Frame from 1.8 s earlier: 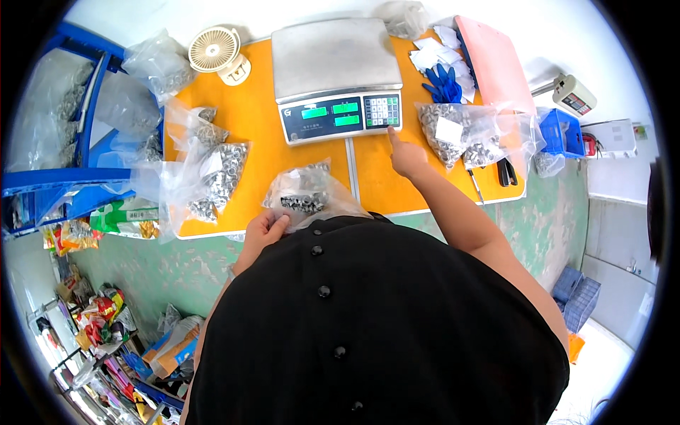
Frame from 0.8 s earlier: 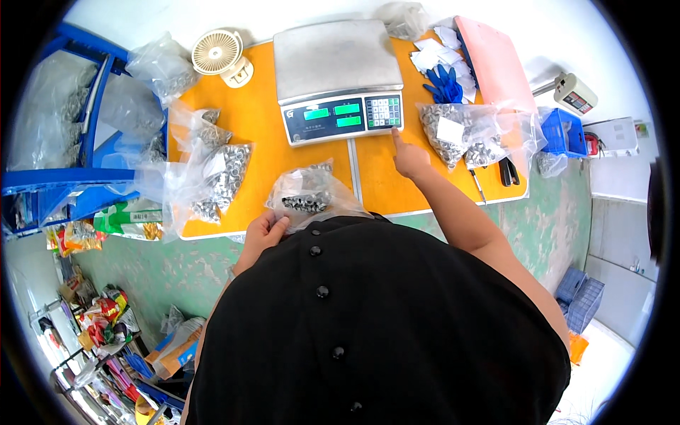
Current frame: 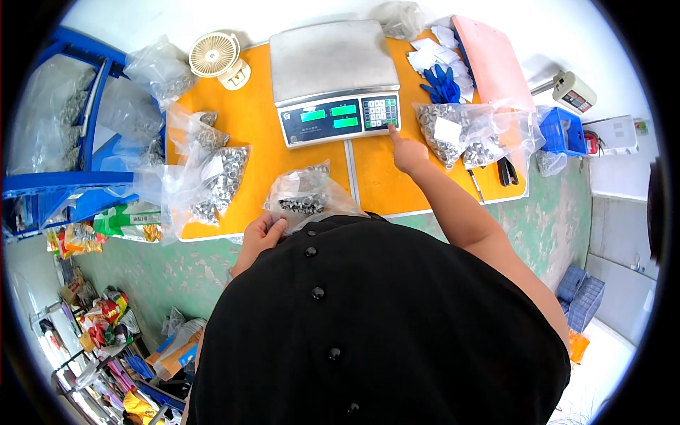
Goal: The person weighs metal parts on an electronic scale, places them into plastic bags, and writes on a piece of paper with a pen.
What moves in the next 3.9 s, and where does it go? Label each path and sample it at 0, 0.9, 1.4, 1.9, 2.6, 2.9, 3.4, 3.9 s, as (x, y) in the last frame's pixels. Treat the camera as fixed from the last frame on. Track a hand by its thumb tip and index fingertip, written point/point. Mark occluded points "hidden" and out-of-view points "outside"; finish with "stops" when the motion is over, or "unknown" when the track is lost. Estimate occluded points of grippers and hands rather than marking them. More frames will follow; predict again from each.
handful of metal rings: hidden hidden hidden hidden hidden hidden (316, 186) (271, 202)
left hand: (284, 221)/(286, 220) (284, 219)/(287, 217) (289, 224)/(289, 223) (291, 223)/(292, 219) (289, 216)/(292, 211) (284, 215)/(288, 209) (260, 179)/(297, 186) (245, 167)/(281, 155)
right hand: (401, 149)/(392, 125) (321, 211)/(316, 208) (303, 213)/(305, 211) (306, 211)/(304, 206) (305, 208)/(306, 194) (303, 195)/(306, 188) (314, 204)/(308, 197) (289, 204)/(250, 192)

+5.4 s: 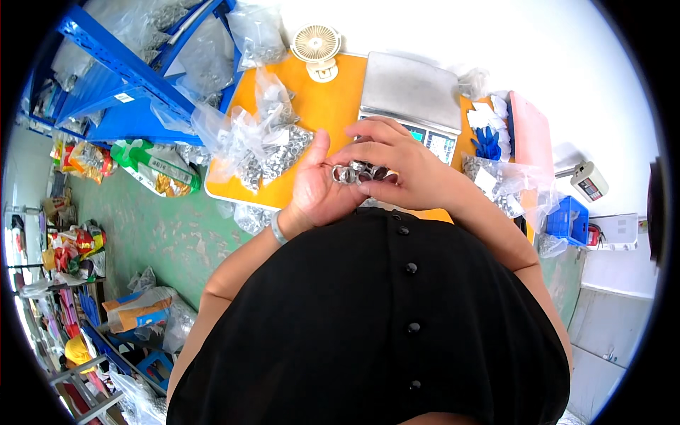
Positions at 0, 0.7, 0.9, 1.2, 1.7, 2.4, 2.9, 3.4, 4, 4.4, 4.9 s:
handful of metal rings: (359, 172) (298, 198) (298, 197) (291, 198) (295, 193) (393, 156) (403, 95) (410, 88) (420, 93) (405, 86) (405, 86)
left hand: (322, 128)/(378, 132) (296, 175)/(305, 174) (294, 173)/(305, 174) (281, 174)/(298, 174) (288, 169)/(303, 169) (390, 126)/(411, 142) (406, 90)/(408, 89) (406, 88)/(412, 85) (421, 99)/(421, 87) (399, 72)/(396, 65) (309, 154)/(308, 152)
right hand: (369, 187)/(346, 162) (371, 206)/(364, 206) (352, 200)/(347, 200) (351, 199)/(348, 198) (350, 200)/(349, 197) (407, 155)/(410, 148) (443, 141)/(443, 132) (452, 161)/(452, 157) (452, 165)/(451, 162) (447, 173)/(445, 171) (424, 187)/(422, 183)

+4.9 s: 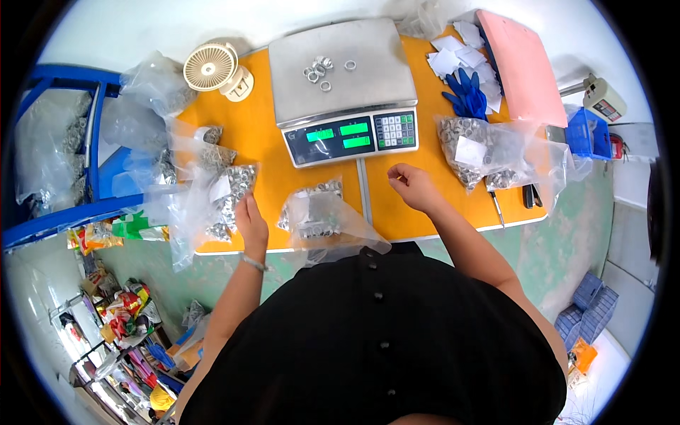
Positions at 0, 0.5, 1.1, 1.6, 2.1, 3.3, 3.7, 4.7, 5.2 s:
left hand: (252, 197)/(253, 190) (278, 234)/(281, 228) unknown
right hand: (392, 180)/(390, 173) (400, 164)/(395, 133) (395, 163)/(390, 133) (396, 170)/(390, 140) (405, 159)/(408, 127) (400, 194)/(398, 177) (392, 209)/(392, 200) (306, 236)/(308, 226) (309, 224)/(311, 216)

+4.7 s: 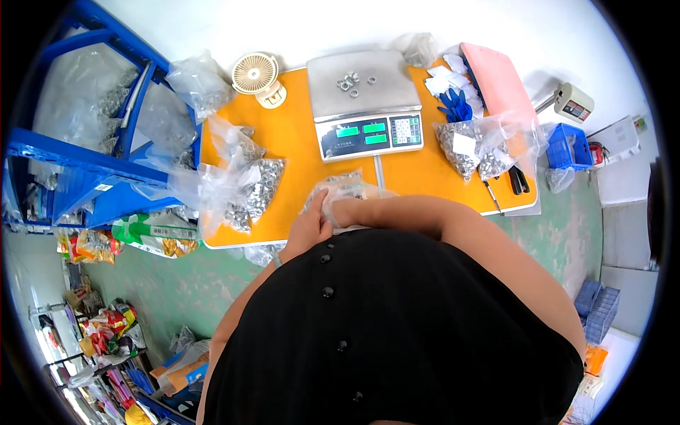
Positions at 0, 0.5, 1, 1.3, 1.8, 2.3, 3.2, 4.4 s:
clear plastic bag of metal rings: (342, 193) (340, 196) (343, 196) (342, 196) (345, 199) (342, 200) (347, 200) (348, 98)
a few metal rings: hidden hidden hidden hidden (368, 149) (379, 90) (384, 86) hidden
left hand: (328, 222)/(326, 190) (327, 226)/(327, 196) (329, 224)/(329, 196) (329, 223)/(329, 197) (325, 220)/(323, 198) (323, 227)/(318, 207) (324, 217)/(322, 194) (270, 132)/(273, 113)
right hand: (328, 223)/(329, 219) (330, 216)/(330, 212) (338, 213)/(338, 212) (341, 209)/(340, 207) (375, 158)/(369, 153) (386, 90)/(379, 90) (403, 206)/(390, 180) (354, 68)/(347, 68)

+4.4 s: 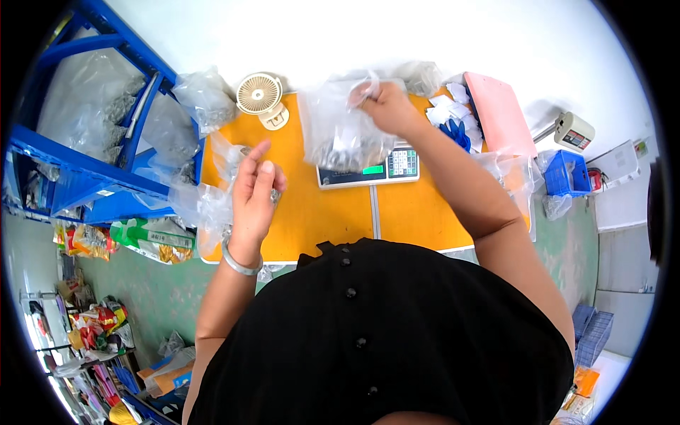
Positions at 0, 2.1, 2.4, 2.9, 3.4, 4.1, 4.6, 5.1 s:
clear plastic bag of metal rings: (345, 133) (368, 100) stops
small white paper slip: hidden hidden hidden (369, 96) (372, 96) (401, 62) (381, 207) (374, 228)
left hand: (267, 166)/(271, 146) (288, 231)/(286, 220) (289, 233)/(287, 223) (288, 244)/(285, 235) (288, 252)/(286, 244) (302, 233)/(302, 225) (366, 212)/(372, 216) (364, 221)/(361, 225)
right hand: (353, 102)/(347, 101) (425, 101)/(425, 97) (424, 82)/(421, 78) (381, 64)/(380, 68) (393, 83)/(384, 79) (412, 68)/(412, 71) (393, 232)/(393, 229) (490, 239)/(490, 236)

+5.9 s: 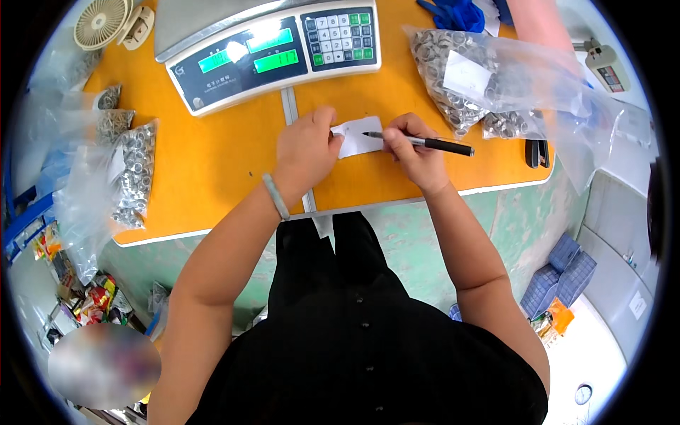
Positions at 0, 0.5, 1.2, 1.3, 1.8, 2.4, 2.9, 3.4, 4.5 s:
black pen: (420, 142) (419, 145) (423, 150) (421, 154) (426, 148) (434, 147) (422, 133) stops
left hand: (339, 134)/(335, 127) (352, 148)/(358, 127) (352, 148)/(359, 128) (351, 149)/(358, 129) (351, 148)/(357, 129) (343, 148)/(339, 135) unknown
right hand: (391, 130)/(393, 138) (378, 135)/(394, 140) (383, 134)/(395, 145) (383, 134)/(396, 145) (390, 129)/(404, 143) (448, 162)/(450, 152) (431, 147)/(436, 129) (456, 182)/(463, 167) (349, 36)/outside

